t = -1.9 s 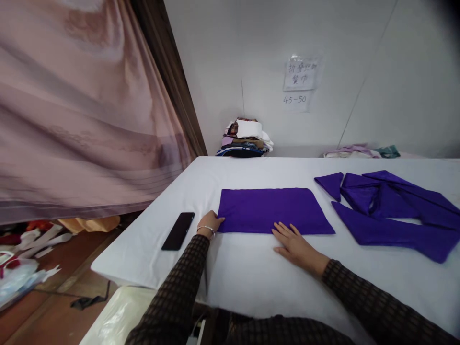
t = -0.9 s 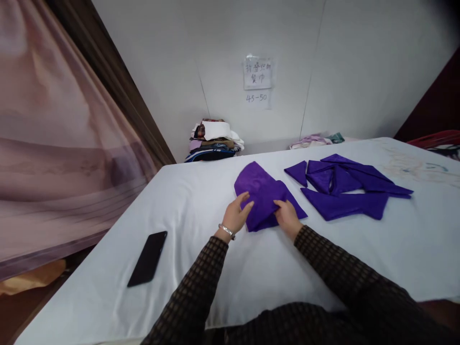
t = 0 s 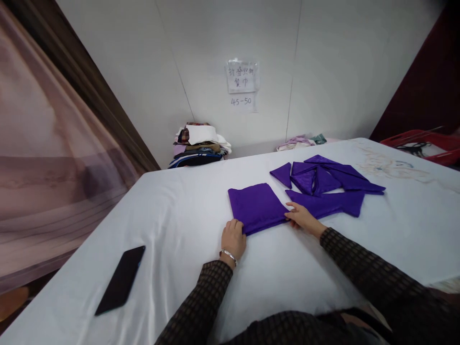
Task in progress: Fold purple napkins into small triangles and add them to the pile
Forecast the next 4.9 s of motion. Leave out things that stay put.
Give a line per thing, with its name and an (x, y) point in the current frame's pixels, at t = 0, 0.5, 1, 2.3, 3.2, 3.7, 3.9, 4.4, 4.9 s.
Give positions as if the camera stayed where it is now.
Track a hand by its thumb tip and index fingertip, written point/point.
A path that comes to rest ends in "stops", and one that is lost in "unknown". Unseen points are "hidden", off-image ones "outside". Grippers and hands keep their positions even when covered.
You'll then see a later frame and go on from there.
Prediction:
purple napkin: (258, 206) (258, 206) (257, 207) (259, 207) (257, 206) (251, 213) (250, 214) stops
left hand: (240, 234)/(244, 228) (240, 235)/(241, 232) (239, 237)/(241, 234) (238, 204)/(234, 197) (244, 236)/(250, 228) (217, 232)/(226, 227) (227, 229)/(233, 221) (241, 235)/(237, 223) (241, 235)/(237, 222)
right hand: (285, 214)/(284, 205) (289, 216)/(286, 210) (290, 216)/(290, 219) (244, 257)/(237, 234) (284, 229)/(277, 217) (276, 255)/(265, 245) (267, 239)/(258, 230) (224, 222)/(220, 213) (239, 192)/(240, 186)

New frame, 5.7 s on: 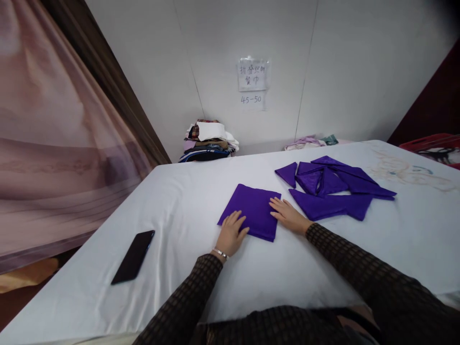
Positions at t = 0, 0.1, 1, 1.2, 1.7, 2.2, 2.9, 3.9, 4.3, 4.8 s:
purple napkin: (252, 210) (252, 210) (238, 221) (234, 221) (256, 225) (257, 231) (261, 232) (259, 231) (258, 230) (256, 227)
left hand: (246, 229)/(246, 218) (253, 238)/(256, 226) (215, 241)/(224, 238) (208, 244)/(218, 239) (222, 234)/(232, 226) (228, 245)/(224, 247) (242, 242)/(236, 226) (249, 213)/(241, 202) (248, 211)/(241, 201) (258, 255)/(263, 249)
right hand: (271, 214)/(268, 205) (273, 218)/(268, 209) (270, 237)/(259, 231) (270, 231)/(258, 229) (290, 247)/(278, 247) (282, 263)/(272, 253) (236, 222)/(232, 210) (260, 214)/(258, 202) (285, 225)/(279, 212) (296, 248)/(276, 240)

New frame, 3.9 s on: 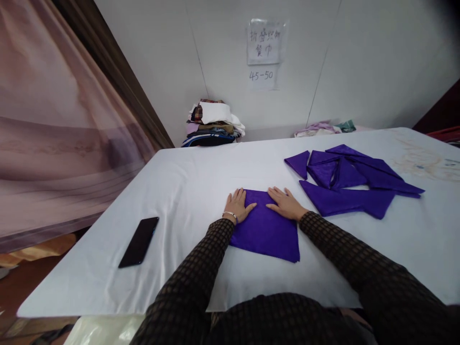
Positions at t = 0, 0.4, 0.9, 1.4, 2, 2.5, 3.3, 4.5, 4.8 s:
purple napkin: (265, 223) (264, 222) (263, 220) (257, 218) (251, 214) (250, 214) (247, 213) (256, 225) (242, 209)
left hand: (255, 204)/(247, 192) (254, 203)/(246, 191) (263, 249)/(269, 243) (253, 236)/(258, 231) (238, 236)/(230, 217) (231, 236)/(225, 222) (223, 240)/(222, 229) (237, 205)/(234, 201) (221, 195)/(220, 196)
right hand: (267, 206)/(265, 192) (293, 219)/(287, 205) (304, 243)/(283, 234) (284, 223)/(272, 220) (257, 205)/(261, 206) (253, 201)/(255, 200) (250, 199)/(251, 193) (279, 237)/(265, 227) (276, 221)/(265, 226)

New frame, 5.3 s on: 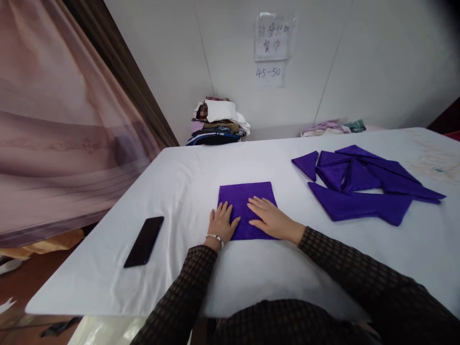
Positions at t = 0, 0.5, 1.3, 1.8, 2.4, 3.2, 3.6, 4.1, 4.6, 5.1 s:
right hand: (250, 222)/(244, 206) (257, 190)/(259, 181) (291, 220)/(285, 214) (286, 227)/(276, 216) (285, 224)/(277, 221) (284, 224)/(281, 226) (284, 227)/(281, 229) (284, 226)/(281, 228) (284, 225)/(281, 227) (284, 225)/(279, 224)

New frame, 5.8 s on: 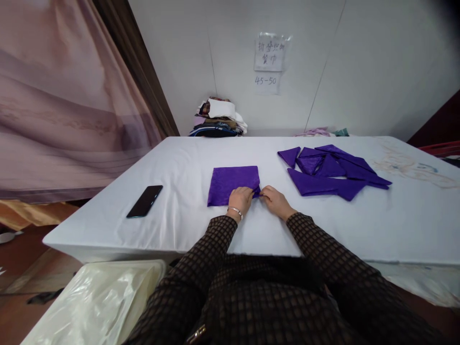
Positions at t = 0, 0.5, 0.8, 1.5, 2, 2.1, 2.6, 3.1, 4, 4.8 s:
purple napkin: (234, 183) (237, 185) (237, 186) (237, 188) (237, 188) (238, 188) (239, 189) (240, 191) stops
left hand: (253, 194)/(254, 194) (255, 198)/(255, 200) (256, 202)/(256, 204) (217, 195)/(216, 190) (217, 194)/(217, 190) (217, 194)/(217, 190) (222, 186)/(221, 182) (230, 182)/(226, 178) (263, 182)/(259, 173) (235, 181)/(230, 174)
right hand: (263, 196)/(257, 197) (262, 197)/(256, 198) (261, 198)/(255, 193) (264, 203)/(258, 206) (264, 204)/(257, 205) (263, 204)/(257, 205) (264, 205)/(257, 207) (269, 208)/(263, 211) stops

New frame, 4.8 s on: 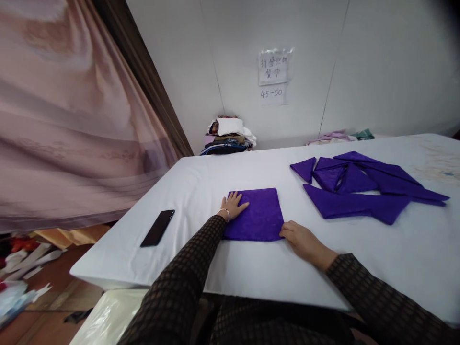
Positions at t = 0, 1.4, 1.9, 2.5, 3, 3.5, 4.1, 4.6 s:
left hand: (246, 202)/(241, 193) (264, 245)/(267, 235) (265, 242)/(270, 239) (252, 238)/(251, 251) (241, 207)/(239, 216) (243, 203)/(240, 208) stops
right hand: (289, 236)/(280, 240) (283, 240)/(272, 239) (281, 240)/(270, 226) (278, 234)/(270, 227) (272, 216)/(270, 208) (273, 214)/(272, 209) (274, 213)/(272, 210) (239, 216)/(240, 202)

